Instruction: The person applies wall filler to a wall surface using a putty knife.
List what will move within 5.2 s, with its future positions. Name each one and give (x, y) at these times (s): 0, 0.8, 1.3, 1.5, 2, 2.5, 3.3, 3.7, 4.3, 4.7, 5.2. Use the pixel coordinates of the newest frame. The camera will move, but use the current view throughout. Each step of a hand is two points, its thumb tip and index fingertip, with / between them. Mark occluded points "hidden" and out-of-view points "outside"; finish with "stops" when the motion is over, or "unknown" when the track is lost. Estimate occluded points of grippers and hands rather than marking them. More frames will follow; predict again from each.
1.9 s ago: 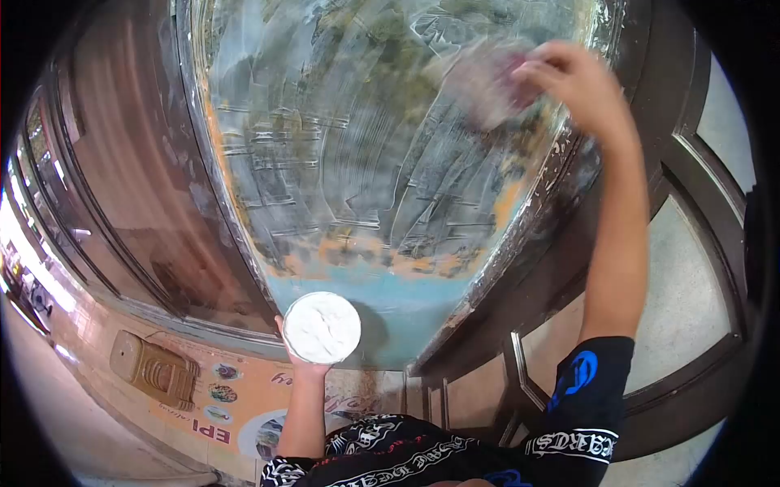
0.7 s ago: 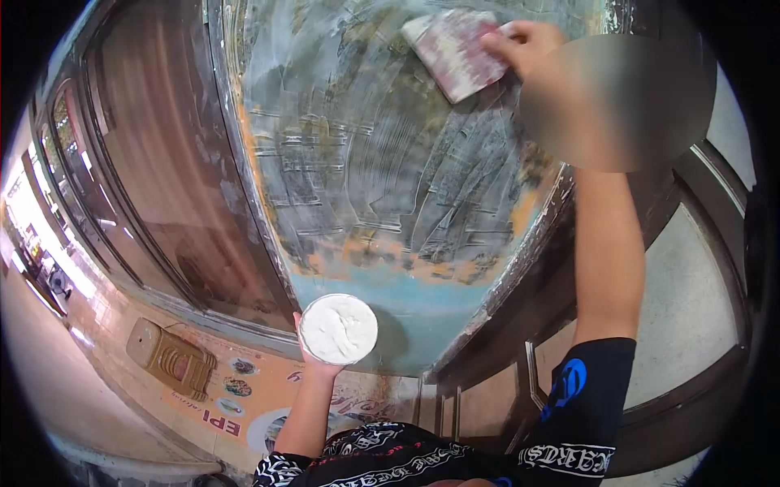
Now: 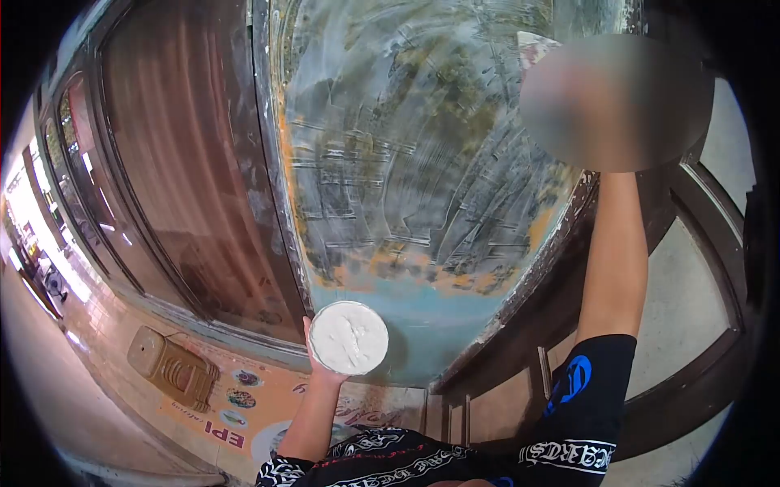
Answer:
round tub of white filler: (349, 337) (340, 347) (332, 354) (328, 357) (333, 358) (340, 357) (344, 352) (351, 347) (359, 326) stops
red plastic putty knife: (542, 63) (408, 279) (352, 347) (349, 355) (347, 356) (361, 355) (371, 339) (355, 311) (426, 157) (448, 134) (438, 128)
left hand: (301, 319)/(343, 305) (297, 321)/(342, 312) (292, 328)/(336, 321) (290, 330)/(335, 324) (297, 330)/(342, 326) (305, 327)/(349, 326) (307, 323)/(353, 320) (313, 315)/(356, 307) (318, 303)/(361, 296) stops
right hand: (563, 65)/(572, 75) (435, 283)/(437, 288) (371, 334)/(369, 337) (365, 338)/(365, 341) (362, 342)/(365, 345) (380, 342)/(380, 345) (382, 332)/(380, 326) (372, 302)/(375, 297) (440, 149)/(449, 140) (462, 133)/(469, 131) (452, 129)/(461, 126)

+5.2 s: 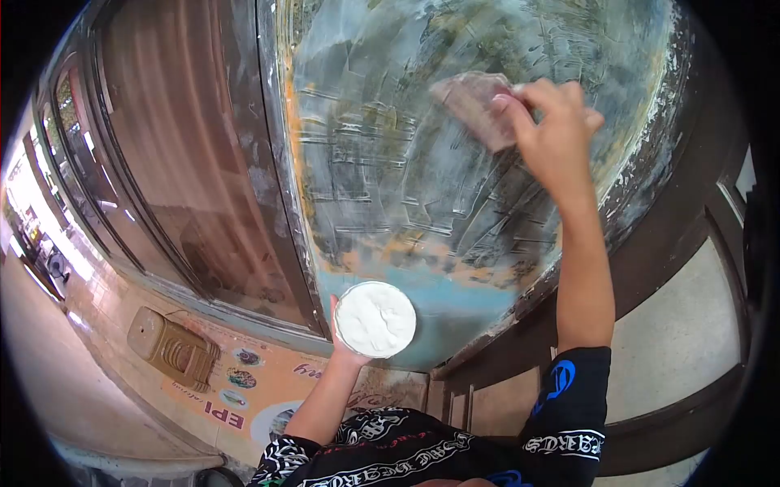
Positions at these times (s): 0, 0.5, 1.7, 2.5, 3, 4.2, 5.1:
round tub of white filler: (375, 320) (370, 319) (355, 320) (359, 317) (359, 316) (355, 323) (366, 318)
red plastic putty knife: (478, 107) (493, 116) (484, 139) (434, 262) (432, 254) (458, 245) (505, 143)
left hand: (329, 297)/(374, 286) (326, 296)/(371, 285) (308, 304)/(348, 289) (311, 298)/(354, 285) (312, 298)/(354, 284) (307, 306)/(351, 292) (321, 297)/(364, 284)
right hand: (496, 110)/(506, 108) (519, 116)/(526, 115) (514, 148)/(520, 146) (446, 266)/(452, 262) (452, 250)/(460, 246) (483, 236)/(489, 234) (532, 136)/(542, 135)

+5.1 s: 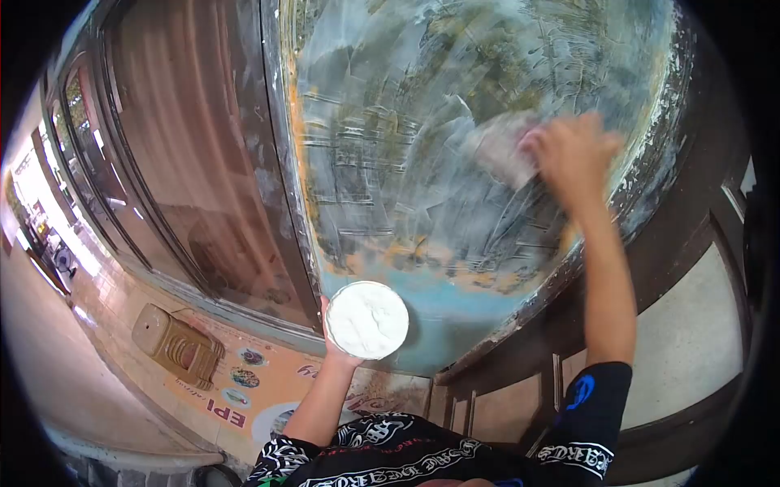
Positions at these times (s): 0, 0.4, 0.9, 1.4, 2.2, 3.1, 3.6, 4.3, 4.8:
round tub of white filler: (367, 320) (364, 321) (367, 324) (372, 322) (359, 323) (355, 324) (337, 326) (325, 344) (315, 345)
red plastic putty knife: (506, 147) (451, 231) (556, 146) (632, 97) (577, 121) (483, 104) (438, 262) (408, 317) (390, 324)
left hand: (322, 298)/(365, 286) (318, 301)/(361, 289) (323, 304)/(365, 292) (327, 302)/(369, 289) (313, 302)/(356, 289) (308, 300)/(353, 289) (292, 301)/(336, 292) (283, 323)/(324, 315) (274, 325)/(313, 316)
right hand: (533, 140)/(543, 139) (470, 223)/(479, 216) (582, 147)/(590, 140) (655, 108)/(664, 108) (605, 126)/(604, 130) (511, 97)/(523, 97) (467, 267)/(466, 265) (422, 332)/(424, 334) (400, 341)/(400, 331)

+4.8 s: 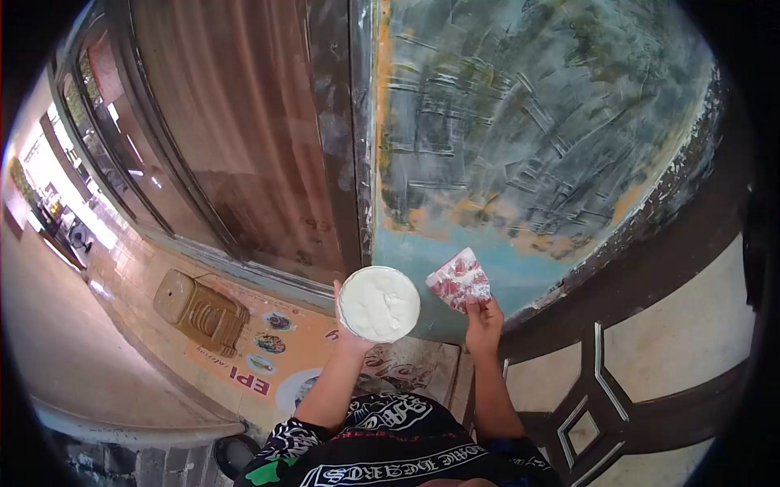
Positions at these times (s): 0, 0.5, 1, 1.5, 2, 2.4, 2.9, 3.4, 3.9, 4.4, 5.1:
round tub of white filler: (379, 304) (380, 306) (381, 308) (384, 305) (378, 299) (378, 297) (384, 299) (385, 297) (388, 288) (426, 255) (416, 259)
red plastic putty knife: (459, 281) (398, 311) (396, 315) (398, 312) (394, 309) (387, 302) (387, 300) (395, 304) (410, 287) (470, 201) hidden
left hand: (333, 283)/(377, 273) (334, 281)/(385, 273) (339, 281)/(389, 274) (338, 278)/(390, 271) (332, 276)/(384, 265) (331, 272)/(383, 262) (337, 272)/(389, 264) (340, 271)/(391, 263) (340, 264)/(394, 253) (372, 227)/(427, 213) (362, 236)/(415, 221)
right hand: (470, 299)/(469, 289) (428, 332)/(409, 319) (421, 339)/(411, 329) (422, 339)/(411, 326) (417, 336)/(405, 323) (411, 329)/(398, 316) (412, 328)/(399, 314) (419, 330)/(405, 318) (452, 300)/(437, 292) (497, 214)/(494, 195) unknown

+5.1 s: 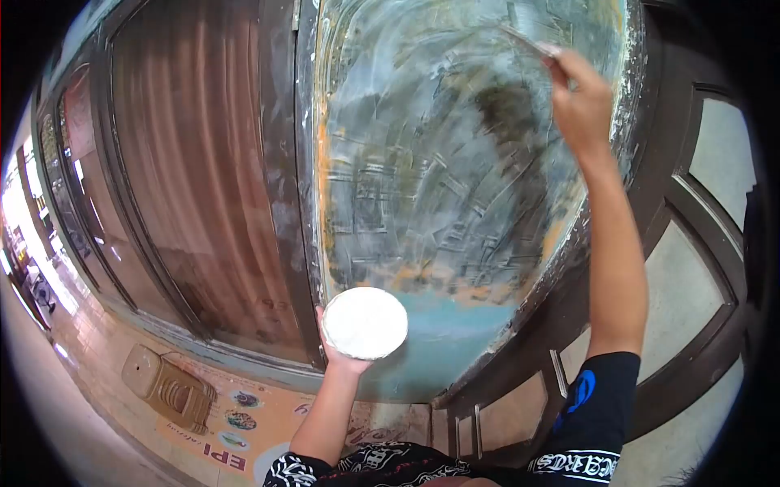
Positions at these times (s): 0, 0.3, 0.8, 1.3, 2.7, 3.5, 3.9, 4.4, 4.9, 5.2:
round tub of white filler: (364, 324) (355, 310) (357, 304) (371, 304) (352, 329) (365, 328) (361, 322) (374, 312) (374, 320) (366, 320)
red plastic putty knife: (533, 43) outside (567, 12) (564, 54) (556, 7) (555, 92) (592, 45) (548, 202) (600, 47) (571, 88)
left hand: (316, 308)/(360, 292) (306, 296)/(353, 276) (309, 294)/(350, 274) (328, 292)/(367, 276) (302, 325)/(343, 301) (319, 318)/(359, 300) (315, 313)/(353, 293) (331, 304)/(371, 286) (328, 312)/(366, 292) (319, 313)/(359, 292)
right hand: (555, 65)/(546, 50) (595, 17)/(588, 1) (573, 38)/(561, 23) (563, 84)/(555, 68) (547, 27)/(542, 18) (570, 133)/(561, 108) (590, 71)/(585, 55) (550, 239)/(544, 220) (614, 80)/(608, 60) (567, 123)/(561, 99)

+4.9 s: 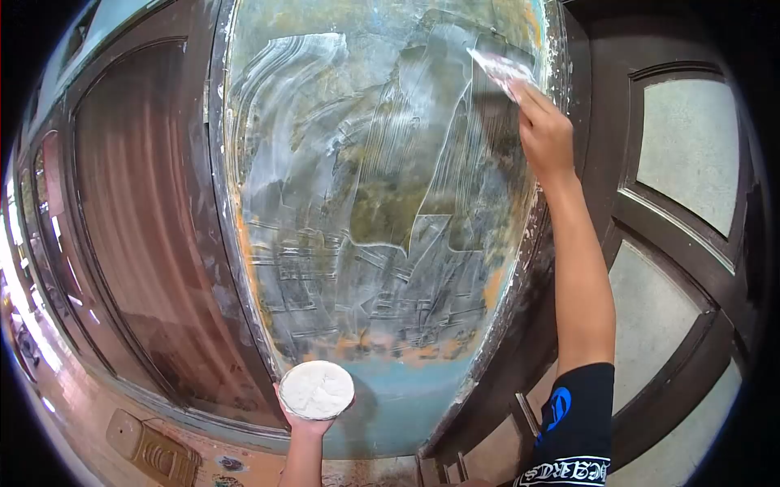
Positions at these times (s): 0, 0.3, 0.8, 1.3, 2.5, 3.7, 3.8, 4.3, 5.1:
round tub of white filler: (317, 390) (308, 391) (308, 398) (299, 403) (286, 402) (295, 395) (296, 396) (297, 401) (287, 399)
red plastic putty knife: (502, 72) (484, 127) (448, 280) (473, 141) (486, 74) (439, 124) (428, 148) (402, 239) (452, 105)
left hand: (273, 385)/(305, 364) (264, 386)/(298, 365) (263, 391)/(298, 372) (256, 395)/(293, 378) (243, 396)/(276, 378) (252, 390)/(283, 373) (253, 390)/(285, 372) (255, 392)/(290, 376) (245, 392)/(278, 374)
right hand: (525, 105)/(513, 84) (484, 167)/(474, 142) (456, 313)/(445, 289) (472, 183)/(463, 159) (516, 67)/(501, 48) (468, 106)/(449, 88) (457, 133)/(436, 112) (428, 227)/(413, 213) (445, 143)/(439, 120)

